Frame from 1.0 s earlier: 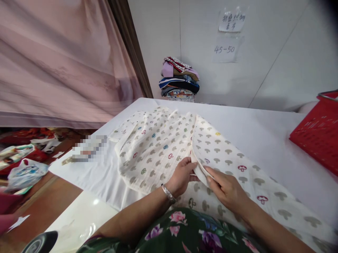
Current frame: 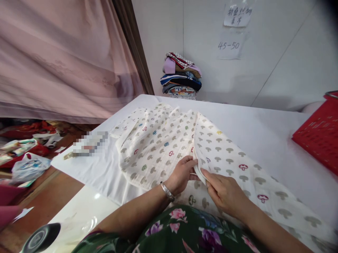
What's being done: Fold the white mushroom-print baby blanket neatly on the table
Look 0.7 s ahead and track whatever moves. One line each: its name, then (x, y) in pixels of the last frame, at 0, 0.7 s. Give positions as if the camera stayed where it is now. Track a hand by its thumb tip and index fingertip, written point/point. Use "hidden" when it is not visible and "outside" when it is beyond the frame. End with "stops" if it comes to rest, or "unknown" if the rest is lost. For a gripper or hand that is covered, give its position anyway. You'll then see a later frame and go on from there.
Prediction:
left hand: (199, 160)/(197, 163) (206, 166)/(202, 162)

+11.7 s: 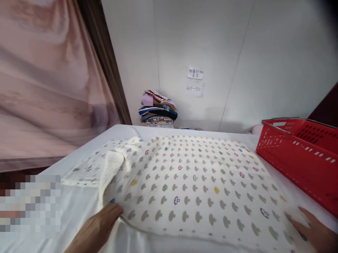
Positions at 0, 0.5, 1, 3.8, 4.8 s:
white mushroom-print baby blanket: (195, 179) (197, 186) (183, 189) (155, 180) (165, 180)
left hand: (116, 216)/(122, 217) (117, 232)/(122, 238) (120, 234)/(130, 228) (112, 216)/(122, 204) (133, 242)/(140, 238)

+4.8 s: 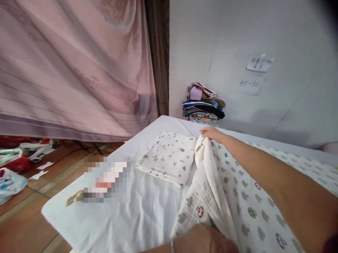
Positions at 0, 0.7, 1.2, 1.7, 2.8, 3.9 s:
white mushroom-print baby blanket: (259, 197) (287, 218) (258, 197) (214, 177) (191, 177) (245, 187)
left hand: outside outside (200, 231)/(203, 230) (151, 201)/(152, 205) (131, 191)/(129, 195) (126, 187)/(123, 187)
right hand: (203, 137)/(199, 132) (230, 155)/(228, 151) (235, 112)/(232, 111) unknown

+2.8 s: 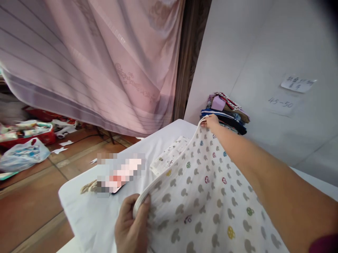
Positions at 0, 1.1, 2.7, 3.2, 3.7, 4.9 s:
white mushroom-print baby blanket: (211, 197) (291, 235) outside (308, 248) outside outside
left hand: (149, 197)/(144, 200) (143, 190)/(139, 189) unknown
right hand: (205, 118)/(203, 117) (189, 212)/(186, 190) (255, 243)/(246, 213) (257, 242)/(247, 210) outside/(302, 209) outside

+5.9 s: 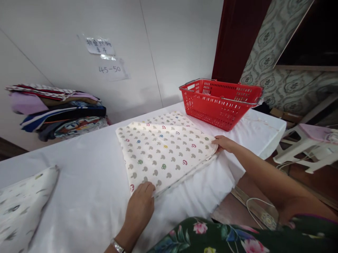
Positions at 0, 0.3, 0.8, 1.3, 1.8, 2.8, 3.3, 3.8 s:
white mushroom-print baby blanket: (165, 149) (163, 149) (163, 151) (164, 150) (162, 148) (158, 155) (149, 173) (149, 173)
left hand: (147, 197)/(156, 192) (148, 200)/(156, 195) (149, 201)/(157, 197) (181, 179)/(185, 178) (183, 180)/(186, 179) (81, 226)/(92, 208) unknown
right hand: (210, 143)/(211, 142) (210, 147)/(213, 146) (214, 149)/(217, 148) (213, 148)/(217, 148) (213, 147)/(216, 147) (204, 152)/(206, 139) (193, 189)/(190, 175) (168, 129)/(168, 125)

